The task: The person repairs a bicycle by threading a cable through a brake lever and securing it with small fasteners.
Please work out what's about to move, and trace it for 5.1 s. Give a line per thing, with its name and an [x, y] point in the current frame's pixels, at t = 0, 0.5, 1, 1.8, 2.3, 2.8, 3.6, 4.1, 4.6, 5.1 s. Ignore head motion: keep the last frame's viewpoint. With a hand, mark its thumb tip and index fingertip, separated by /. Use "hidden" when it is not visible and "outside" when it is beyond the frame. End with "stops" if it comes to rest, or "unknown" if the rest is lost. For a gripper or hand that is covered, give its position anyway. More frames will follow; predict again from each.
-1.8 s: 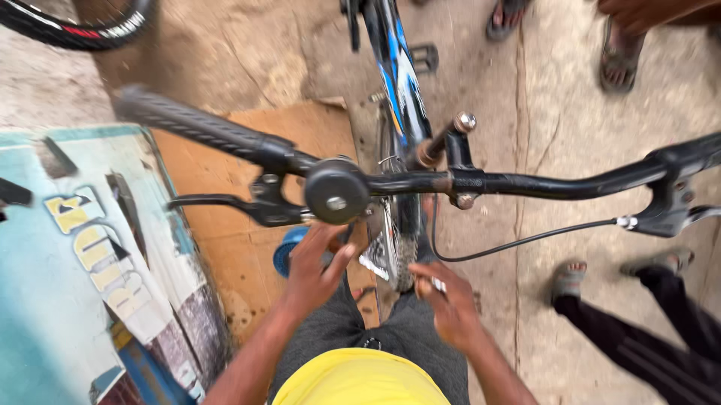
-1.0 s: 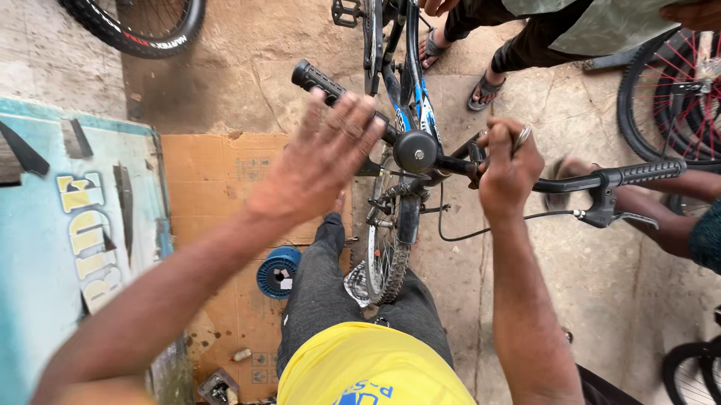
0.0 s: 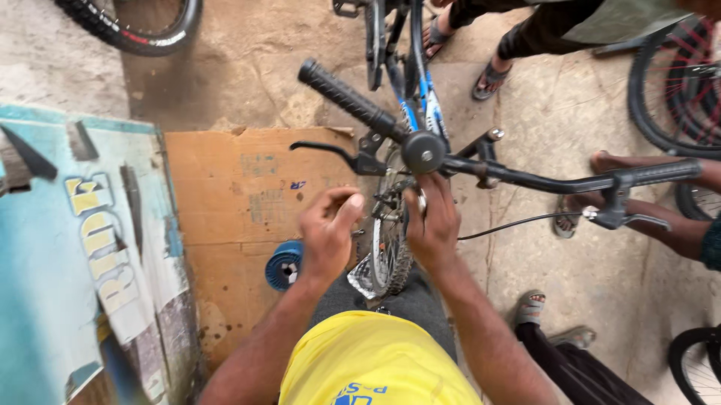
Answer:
small metal wrench: [421, 200] [419, 195] [422, 188] [409, 197] [404, 194] [398, 190] hidden hidden hidden [407, 194]
left hand: [362, 198]/[358, 188] [387, 180]/[390, 163] [355, 168]/[359, 151] [366, 175]/[366, 169] [364, 166]/[359, 173] [365, 161]/[358, 169] [381, 168]/[389, 146] [379, 174]/[390, 156] [378, 176]/[389, 158] [386, 168]/[397, 150]
right hand: [410, 188]/[418, 174] [411, 190]/[411, 172] [395, 178]/[389, 184] [392, 179]/[393, 171] [394, 192]/[395, 156] [390, 170]/[398, 156] [391, 172]/[388, 174] [392, 174]/[389, 168] [394, 176]/[402, 161] [392, 174]/[398, 165]

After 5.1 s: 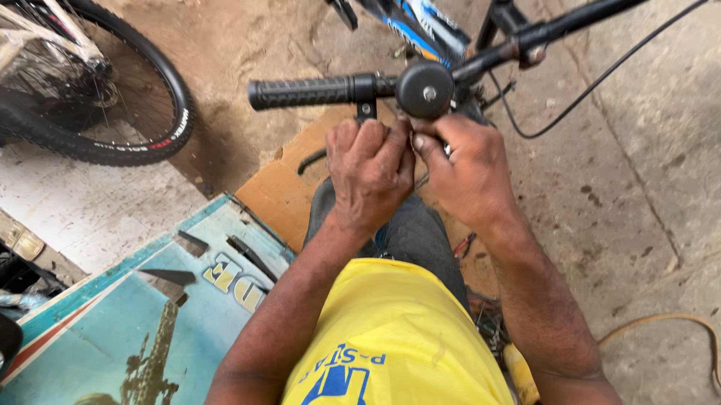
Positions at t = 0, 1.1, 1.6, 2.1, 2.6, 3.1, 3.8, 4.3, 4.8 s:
black and blue bicycle: [467, 62] [479, 62] [483, 57] [478, 62] [474, 63] [477, 66] [467, 71] [471, 70] [478, 71]
left hand: [407, 137]/[406, 114] [402, 143]/[401, 129] [403, 147]/[393, 125] [338, 198]/[320, 190] [334, 132]/[351, 127] [329, 131]/[349, 133] [320, 111]/[356, 119] [357, 153]/[352, 151] [358, 154]/[356, 139]
right hand: [418, 139]/[417, 125] [410, 133]/[408, 118] [364, 137]/[363, 124] [396, 135]/[389, 128] [393, 118]/[389, 109] [399, 129]/[394, 119] [403, 140]/[394, 126] [418, 148]/[410, 134] [422, 131]/[436, 110]

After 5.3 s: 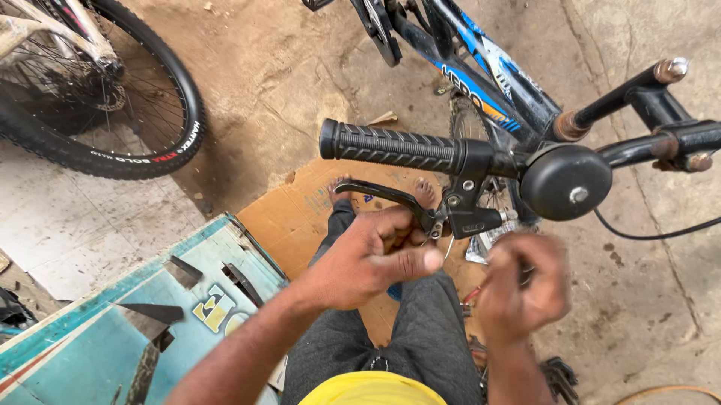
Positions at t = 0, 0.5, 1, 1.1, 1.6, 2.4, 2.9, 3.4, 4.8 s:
black and blue bicycle: [563, 126] [548, 123] [568, 123] [568, 124] [563, 123] [572, 126] [560, 120] [567, 129] [621, 135]
small metal wrench: hidden hidden hidden hidden hidden hidden [428, 311] [421, 276] [327, 358]
thin bare brake wire: [448, 247] [445, 231] [442, 248] [441, 250] [444, 247] hidden hidden hidden hidden
left hand: [442, 259]/[432, 249] [426, 202]/[432, 204] [428, 203]/[430, 200] [422, 204]/[427, 201] [424, 208]/[428, 206] [419, 206]/[421, 205] [423, 209]/[428, 203] [419, 211]/[427, 209] [401, 216]/[401, 199]
right hand: [505, 237]/[514, 232] [445, 233]/[442, 226] [425, 237]/[413, 244] [423, 234]/[414, 246] [428, 243]/[423, 239] [408, 222]/[393, 217] [515, 361]/[521, 323] [491, 218]/[457, 217] [348, 307]/[337, 319]

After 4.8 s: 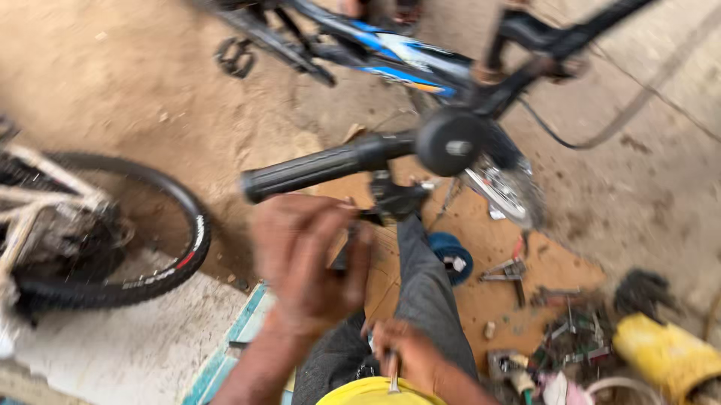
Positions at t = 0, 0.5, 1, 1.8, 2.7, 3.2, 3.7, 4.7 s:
black and blue bicycle: [482, 77] [504, 64] [436, 103] [421, 75] [488, 87] stops
small metal wrench: [392, 369] [502, 281] [507, 239] hidden outside [577, 242] [518, 247] [394, 258]
silver and blue plastic packet: [501, 202] [501, 202] [501, 202] [580, 243] [481, 228] [444, 215] [413, 226] [381, 291]
brake cable with black housing: hidden [520, 187] [520, 187] [594, 240] [500, 235] [461, 238] [435, 228] [390, 293]
left hand: [361, 222]/[349, 210] [356, 157]/[352, 153] [446, 224]/[440, 217] [446, 248]/[432, 228] [474, 232]/[458, 230] [410, 210]/[406, 214] [420, 228]/[406, 222] [376, 250]/[370, 230]
right hand: [390, 315]/[386, 329] [494, 286]/[488, 276] [502, 229]/[498, 234] [582, 245]/[580, 243] [599, 272]/[589, 266] [557, 245]/[554, 236] [425, 281]/[419, 272] [399, 268]/[402, 244]

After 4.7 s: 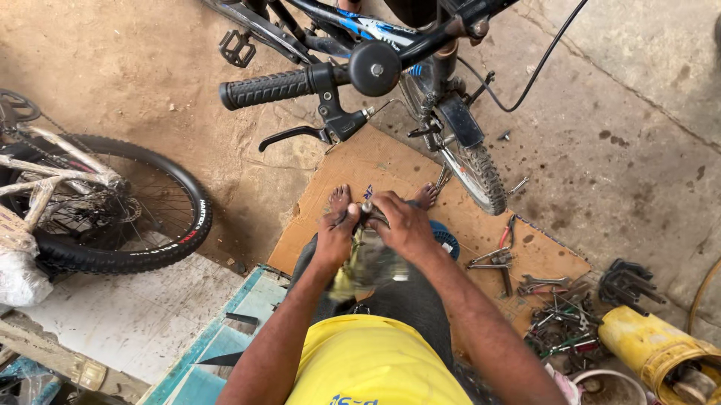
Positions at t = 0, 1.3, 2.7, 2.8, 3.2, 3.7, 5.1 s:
small metal wrench: [367, 207] hidden [492, 265] [488, 256] [465, 197] [462, 178] [415, 173]
silver and blue plastic packet: [366, 259] [221, 163] stops
brake cable with black housing: [366, 242] [445, 252] [436, 222] [397, 196] [383, 209] [342, 214] [318, 172]
left hand: [353, 204]/[350, 190] [305, 212]/[308, 218] [423, 191]/[436, 196] [457, 207]/[466, 211] [451, 224]/[454, 216] [430, 213]/[434, 206] [363, 178]/[373, 178]
right hand: [372, 217]/[374, 194] [465, 238]/[457, 238] [494, 267]/[483, 276] [487, 257]/[479, 253] [449, 207]/[445, 205] [443, 188]/[436, 186] [410, 180]/[404, 173]

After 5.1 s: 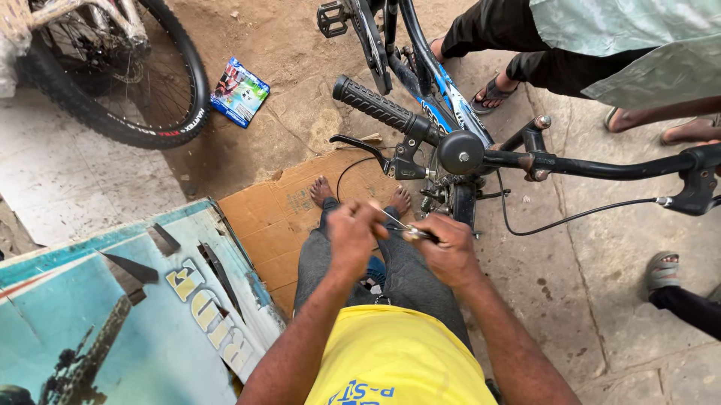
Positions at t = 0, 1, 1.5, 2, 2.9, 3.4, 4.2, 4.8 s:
black and blue bicycle: [490, 152] [492, 143] [502, 138] [499, 147] [499, 148] [503, 145] [500, 146] [506, 139]
small metal wrench: [417, 234] [493, 169] [496, 168] [488, 175] [480, 171] [495, 172] [482, 171] [472, 170]
brake cable with black housing: [344, 180] [307, 201] [300, 206] [315, 199] [315, 193] [311, 196] [310, 194] [305, 194]
left hand: [374, 208]/[380, 213] [393, 146]/[402, 159] [390, 144]/[408, 151] [388, 147]/[411, 148] [386, 146]/[411, 148] [385, 146]/[411, 148] [381, 158]/[391, 159] [397, 128]/[402, 146]
right hand: [409, 236]/[409, 229] [467, 176]/[464, 167] [467, 173]/[465, 168] [462, 180]/[460, 173] [455, 176]/[454, 168] [465, 176]/[464, 168] [461, 168]/[460, 163] [444, 165]/[442, 157]

